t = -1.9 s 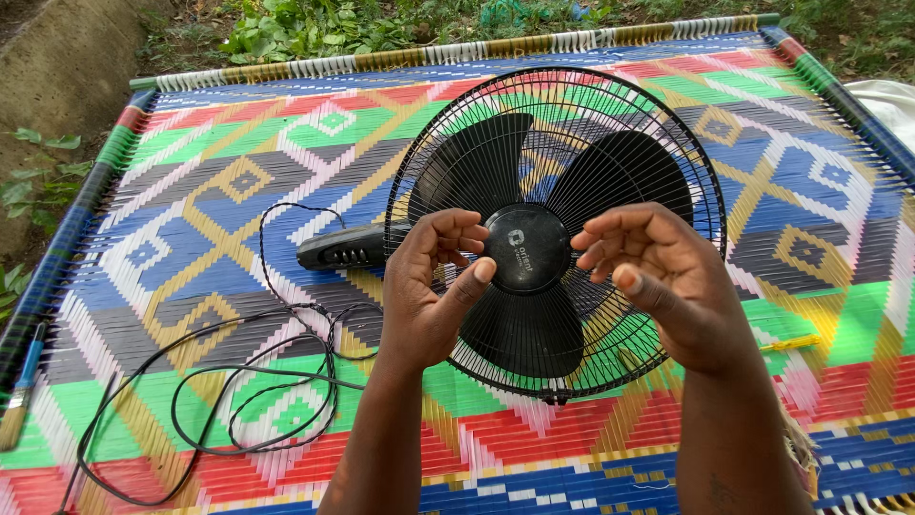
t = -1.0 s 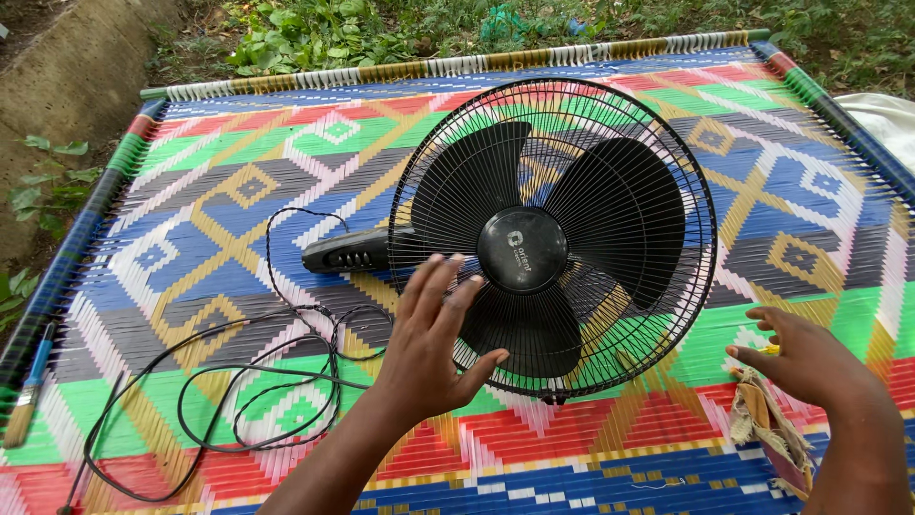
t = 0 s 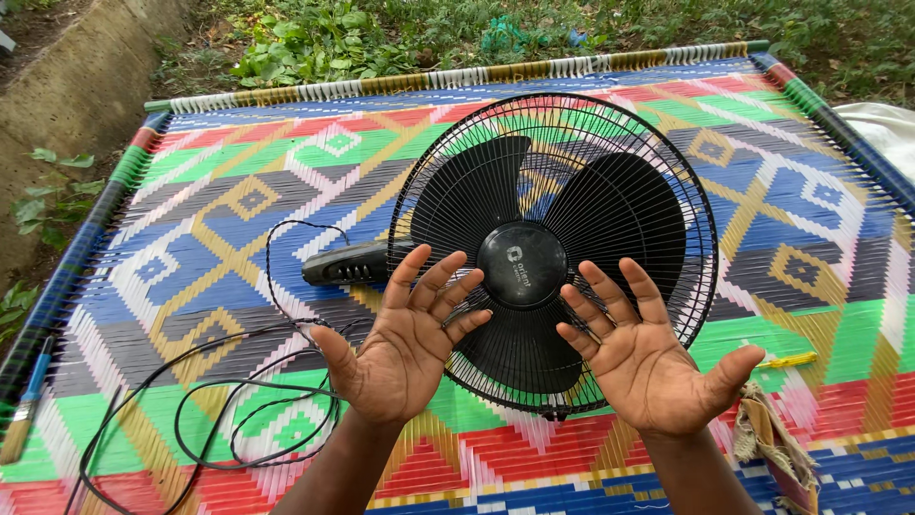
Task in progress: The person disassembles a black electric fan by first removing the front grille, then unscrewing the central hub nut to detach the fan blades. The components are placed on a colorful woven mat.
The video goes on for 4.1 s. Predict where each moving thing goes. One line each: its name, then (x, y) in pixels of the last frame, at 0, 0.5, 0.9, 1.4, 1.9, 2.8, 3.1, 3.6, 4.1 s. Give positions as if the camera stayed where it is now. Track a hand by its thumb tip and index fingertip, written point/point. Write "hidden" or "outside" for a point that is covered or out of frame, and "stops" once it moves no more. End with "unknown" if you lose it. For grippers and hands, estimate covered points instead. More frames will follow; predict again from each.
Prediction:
black electric fan: (523, 263) (523, 263) (523, 263) (519, 242) (507, 225) stops
round wire front grille: (522, 265) (522, 265) (522, 265) (509, 235) (492, 217) stops
black grille rim ring: (552, 255) (552, 255) (552, 255) (547, 246) (537, 234) stops
small yellow screwdriver: (786, 362) (786, 362) (731, 363) (701, 364) (557, 403) stops
left hand: (308, 327)/(429, 245) (500, 387)/(513, 391) (533, 433)/(540, 416) (520, 396)/(518, 394) (488, 378)/(488, 371) (490, 381)/(495, 386) (494, 383)/(499, 390) stops
right hand: (760, 345)/(623, 260) (776, 352)/(699, 270) (762, 357)/(770, 326) (709, 371)/(712, 362) (564, 403)/(562, 396) (566, 404)/(562, 396) (567, 402)/(562, 400) (562, 407)/(560, 395) (562, 410)/(558, 394)

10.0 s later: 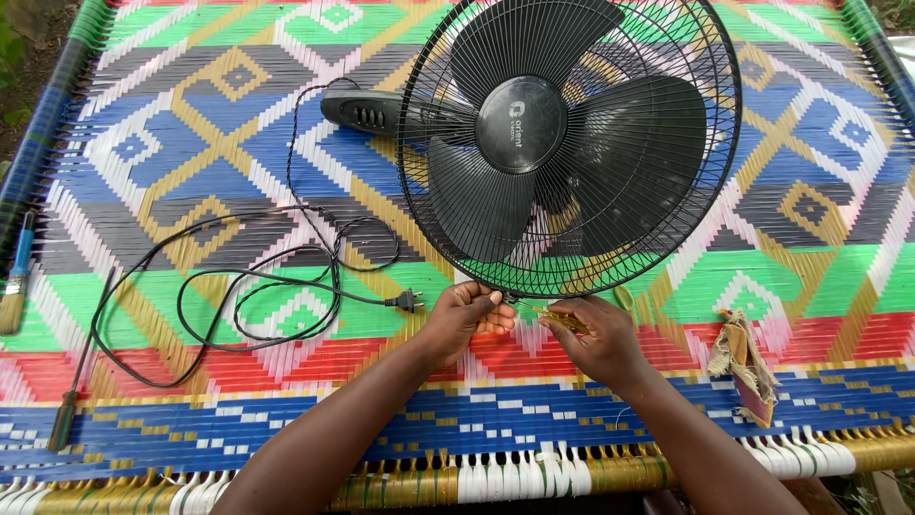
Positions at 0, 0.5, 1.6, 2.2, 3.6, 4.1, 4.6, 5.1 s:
round wire front grille: (520, 124) (520, 125) (519, 125) (517, 141) (522, 143) stops
small yellow screwdriver: (555, 316) (557, 317) (558, 318) (575, 335) (554, 334) stops
left hand: (496, 292)/(502, 299) (498, 294)/(502, 300) (497, 293)/(500, 301) (503, 297)/(507, 311) (502, 302)/(519, 270) (506, 301)/(520, 257) (545, 311)/(543, 281) (577, 324)/(570, 309)
right hand: (545, 324)/(552, 311) (546, 320)/(557, 312) (557, 329)/(562, 316) (574, 326)/(578, 309) (535, 306)/(540, 299) (541, 304)/(544, 289) (539, 304)/(541, 300) (547, 317)/(553, 306)

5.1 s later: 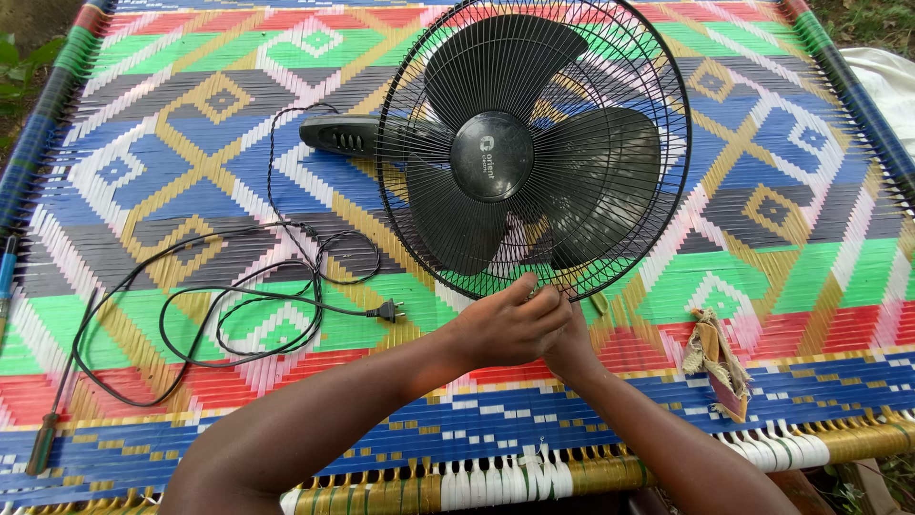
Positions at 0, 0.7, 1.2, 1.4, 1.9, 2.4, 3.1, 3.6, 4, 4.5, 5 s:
round wire front grille: (492, 156) (490, 155) (478, 152) (478, 151) (471, 153) (434, 163) (388, 168) (316, 228) (309, 262) (270, 268) (159, 253)
black grille rim ring: (533, 150) (534, 151) (527, 149) (527, 150) (518, 162) (482, 193) (480, 193) (472, 193) (464, 194) stops
left hand: (550, 326)/(543, 312) (567, 323)/(564, 305) (550, 299)/(545, 290) (554, 313)/(548, 305) (556, 334)/(541, 325) (504, 281)/(513, 261) (426, 283)/(350, 228) (201, 325)/(209, 197) (108, 326)/(189, 259) (105, 334)/(103, 278) outside
right hand: (526, 323)/(531, 312) (526, 317)/(521, 301) (525, 320)/(519, 305) (521, 320)/(516, 307) (515, 326)/(515, 310) (519, 301)/(527, 286) (519, 300)/(532, 288) (518, 301)/(526, 290) (518, 300)/(533, 283) stops

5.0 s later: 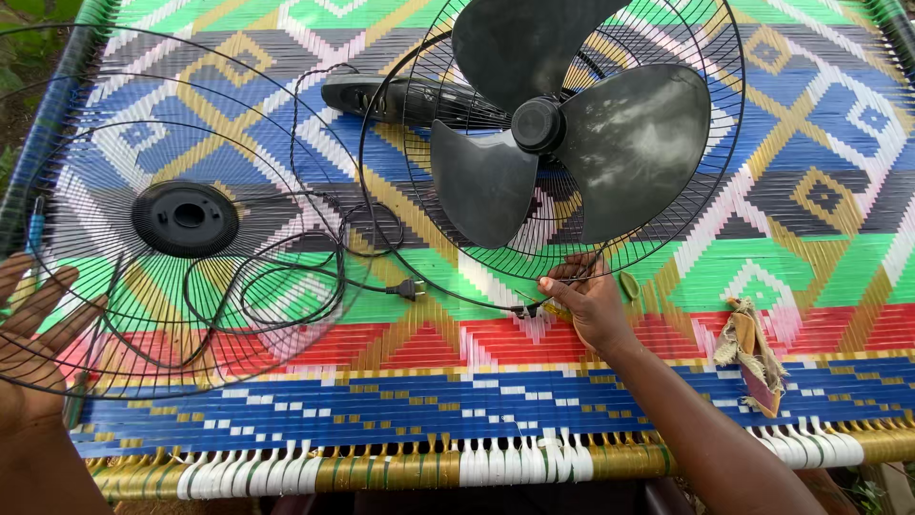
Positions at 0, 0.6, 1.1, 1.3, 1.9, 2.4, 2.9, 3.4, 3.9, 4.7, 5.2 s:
round wire front grille: (183, 219) (195, 225) (218, 233) stops
black grille rim ring: (495, 169) (492, 168) (494, 168) (496, 168) (506, 174) (537, 172) (657, 80) (797, 91) (890, 131) (821, 188) (836, 188)
left hand: outside/(27, 273) (76, 312)/(90, 295) (109, 307)/(24, 303) (277, 258)/(239, 230) (393, 193)/(364, 165) (398, 147)/(384, 126) (454, 97)/(434, 46) (562, 210)/(541, 145) (502, 193)/(502, 174) (434, 188)/(394, 168) (430, 197)/(422, 201)
right hand: (547, 281)/(564, 262) (547, 283)/(566, 261) (548, 281)/(574, 255) (550, 282)/(577, 258) (551, 284)/(575, 269) (628, 257)/(641, 235) (688, 239)/(725, 199) (904, 234)/(890, 219) outside/(904, 267) (855, 259)/(869, 275) (668, 241)/(685, 201)

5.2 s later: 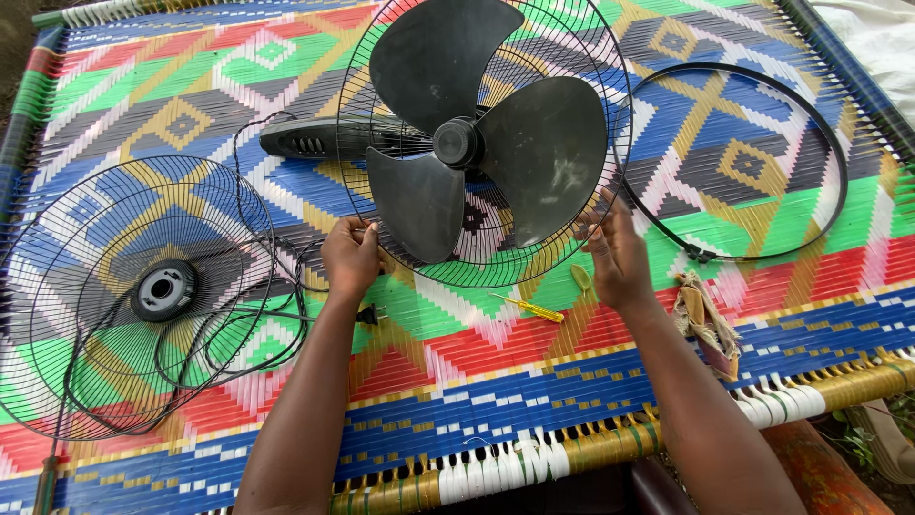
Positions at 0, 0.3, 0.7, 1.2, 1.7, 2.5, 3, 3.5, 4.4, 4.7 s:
black electric fan: (457, 143) (460, 148) (486, 159) (496, 192) stops
left hand: (376, 225)/(369, 230) (384, 237)/(374, 247) (420, 272)/(409, 282) (428, 309)/(420, 320) (411, 286)/(376, 296) (395, 160)/(367, 142) (395, 171)/(380, 146) (390, 201)/(384, 203) (391, 176)/(376, 141) (391, 174)/(371, 138)
right hand: (595, 232)/(610, 191) (591, 240)/(597, 193) (611, 220)/(619, 191) (632, 237)/(638, 225) (647, 190)/(678, 183) (462, 213)/(495, 172) (467, 220)/(502, 177) (466, 220)/(512, 182) (474, 213)/(508, 182) (474, 215)/(508, 183)

